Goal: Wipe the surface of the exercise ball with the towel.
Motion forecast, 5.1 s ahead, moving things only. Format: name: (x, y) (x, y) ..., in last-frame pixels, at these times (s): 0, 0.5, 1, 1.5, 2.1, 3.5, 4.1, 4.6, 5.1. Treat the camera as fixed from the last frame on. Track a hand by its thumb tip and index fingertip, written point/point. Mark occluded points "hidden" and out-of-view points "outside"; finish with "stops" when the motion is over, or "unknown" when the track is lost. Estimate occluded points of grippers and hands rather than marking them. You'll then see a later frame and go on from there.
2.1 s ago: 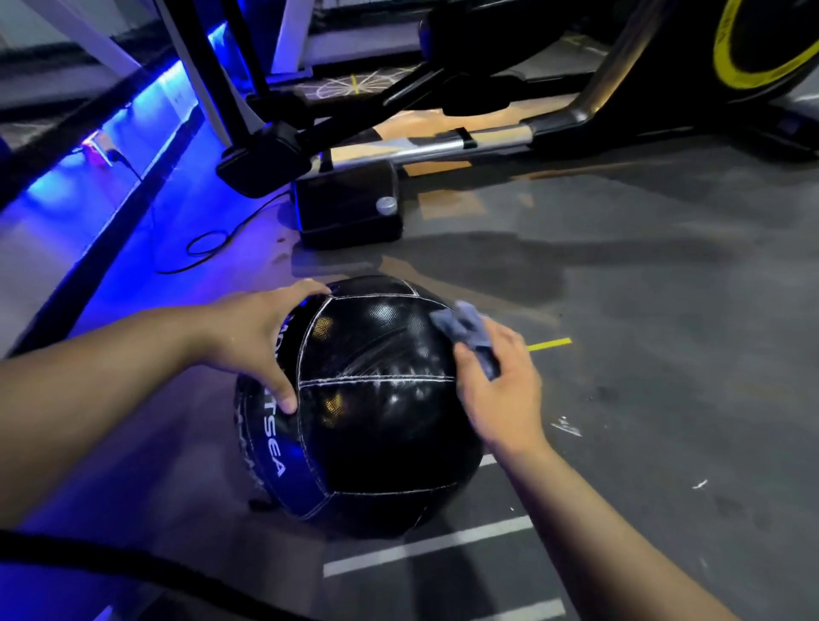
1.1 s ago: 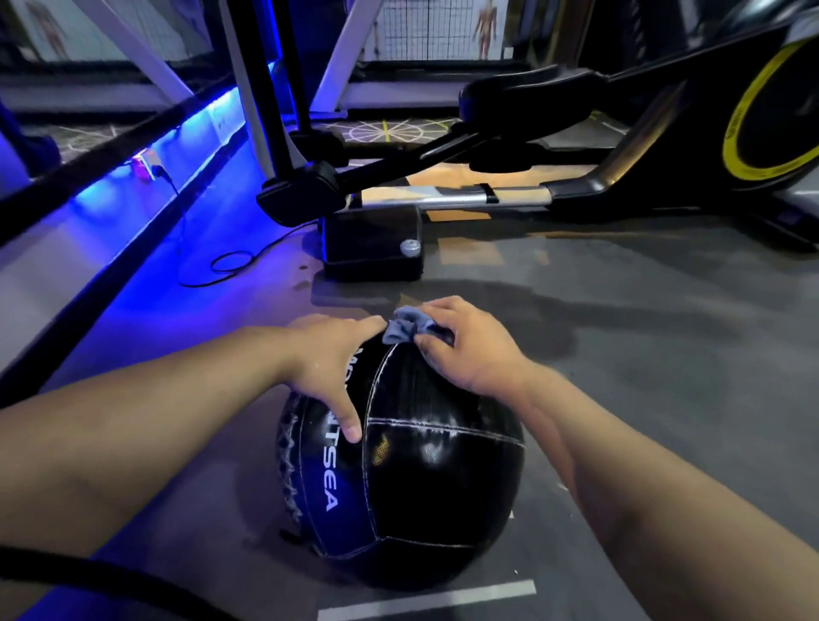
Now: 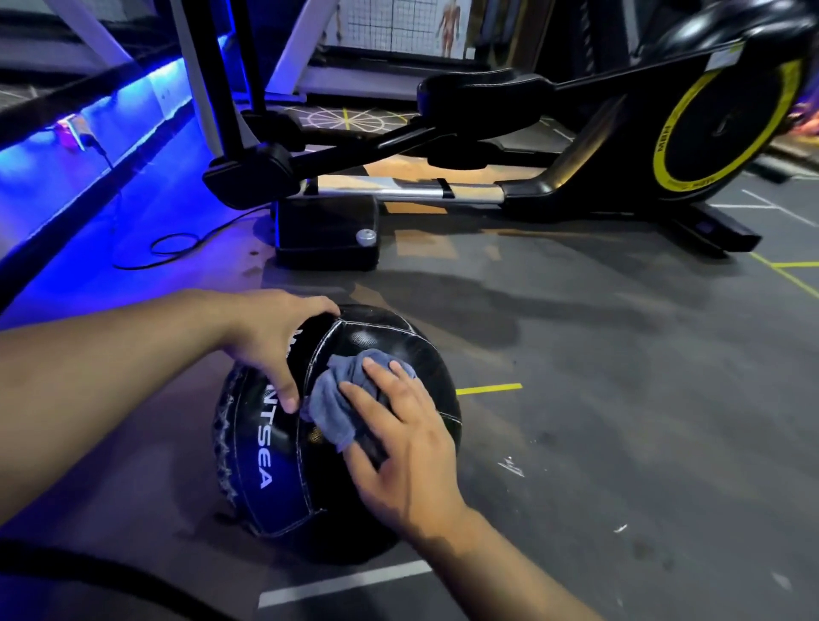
black 3 kg exercise ball: (338, 434) (353, 438) (344, 441) (344, 431) (347, 382) (367, 382) stops
blue-grey towel: (348, 399) (389, 392) (353, 346) (430, 352) (377, 325) (441, 272) (404, 306) (414, 292) (402, 311)
left hand: (290, 416)/(343, 323) (328, 409)/(371, 321) (312, 431)/(355, 338) (297, 402)/(337, 314) (328, 433)/(342, 353) (342, 393)/(330, 300) (360, 386)/(348, 293) (358, 398)/(341, 299) (368, 399)/(354, 300)
right hand: (352, 433)/(352, 381) (398, 426)/(403, 373) (349, 385)/(345, 349) (422, 366)/(423, 363) (383, 347)/(390, 307) (447, 256)/(421, 252) (401, 296)/(403, 276) (429, 257)/(430, 246) (383, 340)/(394, 290)

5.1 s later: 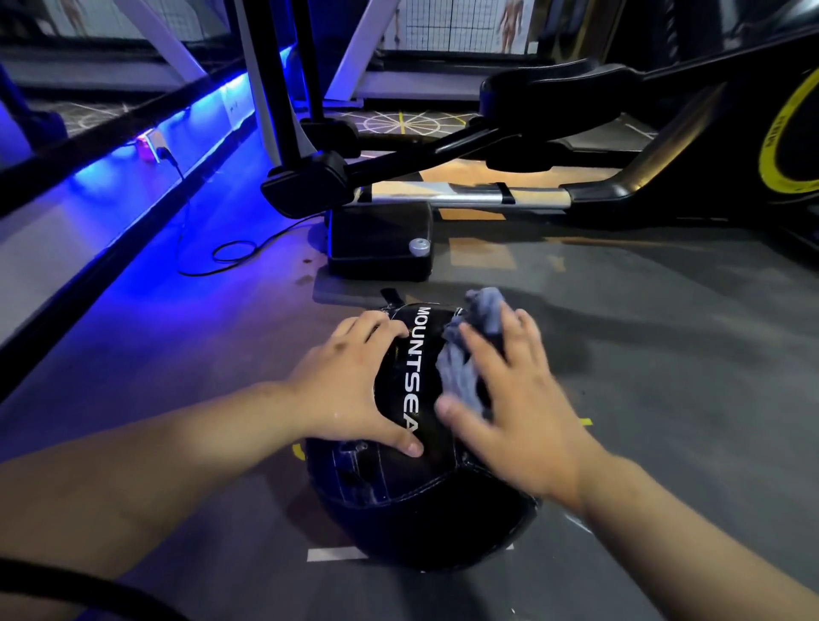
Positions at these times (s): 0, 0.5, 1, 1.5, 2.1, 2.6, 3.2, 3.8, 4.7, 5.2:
black 3 kg exercise ball: (429, 437) (432, 443) (438, 443) (444, 442) (494, 473) (499, 482) (491, 469) (450, 456) (428, 475) (423, 484)
blue-grey towel: (467, 352) (438, 377) (453, 313) (423, 318) (562, 394) (544, 442) (546, 325) (499, 377) (438, 435) (475, 325)
left hand: (424, 457)/(410, 332) (400, 464)/(406, 342) (399, 466)/(408, 338) (390, 383)/(400, 323) (503, 342)/(496, 325) (519, 334)/(519, 340) (492, 322)/(482, 331) (429, 313)/(425, 312) (413, 382)/(437, 352) (396, 466)/(425, 378)
right hand: (445, 388)/(458, 324) (420, 449)/(415, 391) (451, 337)/(440, 311) (426, 348)/(409, 320) (559, 419)/(536, 380) (564, 496)/(528, 448) (548, 349)/(525, 332) (492, 396)/(474, 371) (448, 471)/(428, 421) (470, 345)/(449, 332)

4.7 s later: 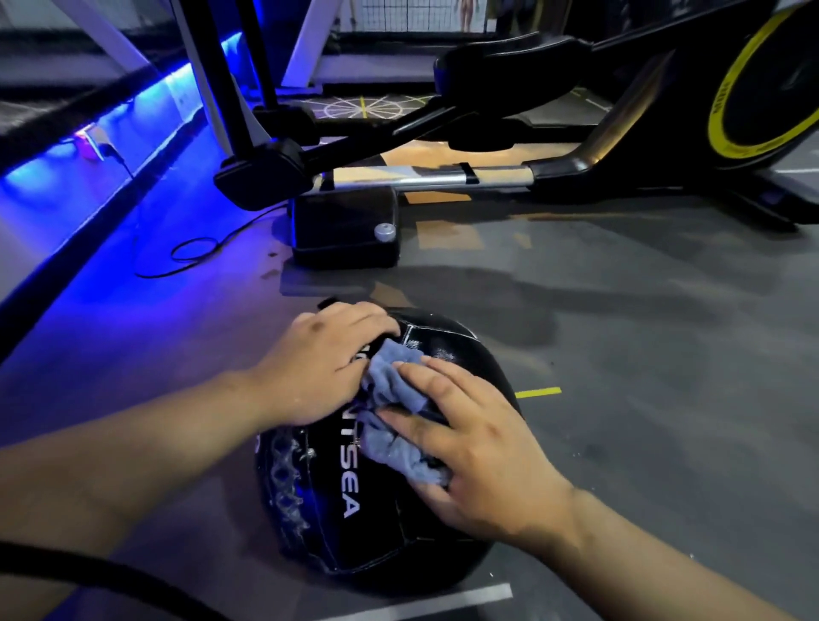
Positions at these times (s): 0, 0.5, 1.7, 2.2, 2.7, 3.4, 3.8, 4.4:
black 3 kg exercise ball: (389, 451) (383, 459) (306, 466) (327, 467) (335, 458) (333, 442) (342, 440) (354, 446)
blue-grey towel: (394, 410) (431, 301) (274, 445) (392, 329) (343, 399) (364, 480) (480, 431) (404, 384)
left hand: (367, 361)/(392, 330) (355, 445)/(380, 357) (266, 376)/(281, 347) (309, 371)/(325, 342) (313, 338)/(340, 331) (317, 311)/(343, 313) (335, 308)/(354, 315) (353, 311)/(383, 320)
right hand: (406, 444)/(383, 398) (426, 321)/(405, 310) (292, 500)/(263, 445) (378, 356)/(364, 332) (344, 439)/(332, 394) (369, 528)/(353, 481) (460, 449)/(471, 407) (380, 424)/(422, 329)

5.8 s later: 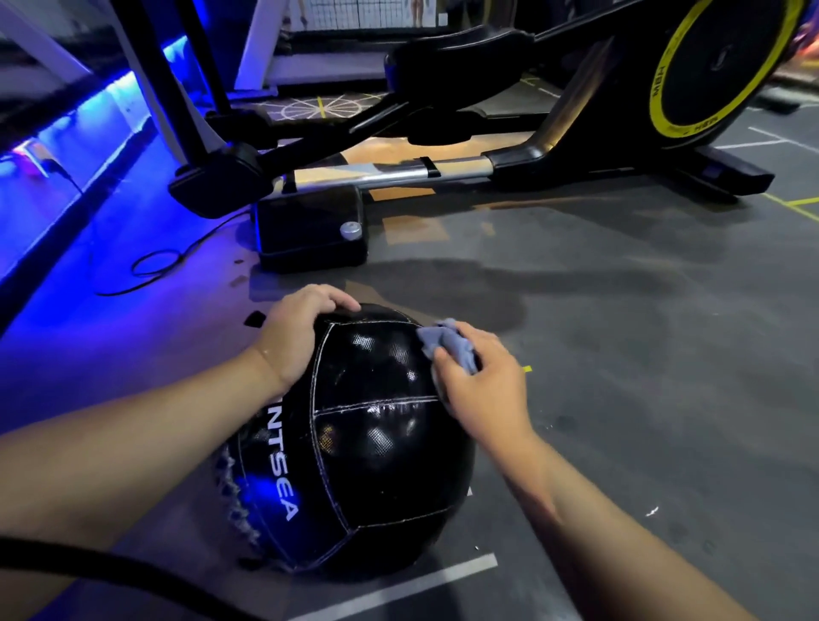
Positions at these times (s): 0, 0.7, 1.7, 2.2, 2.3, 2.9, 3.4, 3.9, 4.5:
black 3 kg exercise ball: (346, 440) (323, 450) (334, 456) (332, 451) (337, 448) (343, 442) (338, 444) (335, 445) (357, 477)
blue-grey towel: (447, 346) (343, 347) (456, 433) (389, 444) (405, 422) (502, 420) (500, 502) (495, 525) (503, 430)
left hand: (333, 305)/(361, 310) (342, 429)/(316, 333) (253, 323)/(259, 305) (255, 332)/(236, 345) (260, 331)/(237, 347) (259, 375)/(233, 392) (245, 379)/(223, 397) (232, 392)/(206, 423) (226, 372)/(201, 406)
right hand: (440, 355)/(441, 331) (340, 373)/(335, 325) (427, 404)/(422, 381) (388, 439)/(383, 394) (405, 419)/(404, 379) (500, 380)/(468, 393) (469, 433)/(478, 443) (471, 430)/(477, 475) (464, 341)/(478, 368)

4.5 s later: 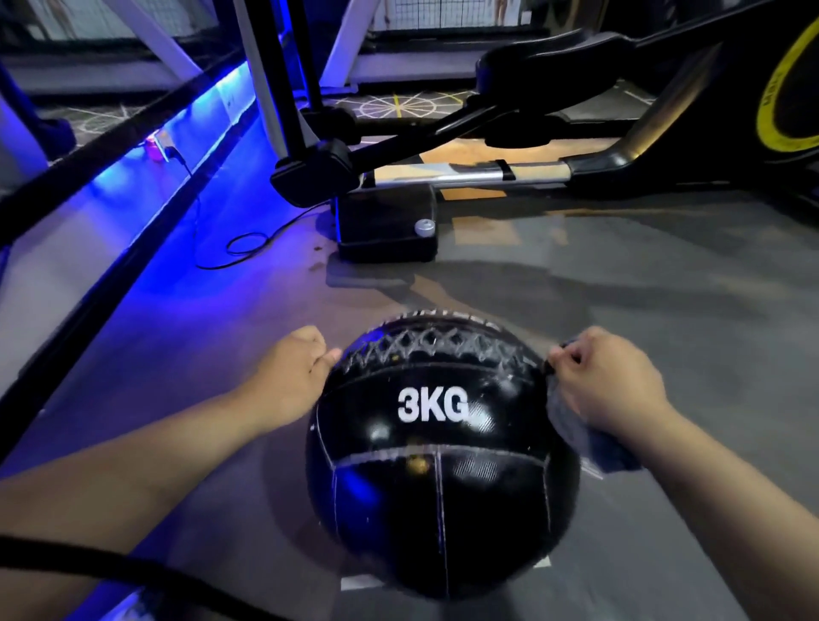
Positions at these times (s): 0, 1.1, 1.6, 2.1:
black 3 kg exercise ball: (443, 455) (331, 386) (229, 350) (229, 351)
blue-grey towel: (586, 433) (453, 384) (333, 349) (380, 359)
left hand: (334, 346)/(312, 372) (215, 298)/(203, 327) (123, 291)/(113, 320) (214, 318)/(201, 303)
right hand: (554, 344)/(564, 371) (410, 301)/(425, 331) (300, 279)/(316, 298) (347, 292)/(371, 326)

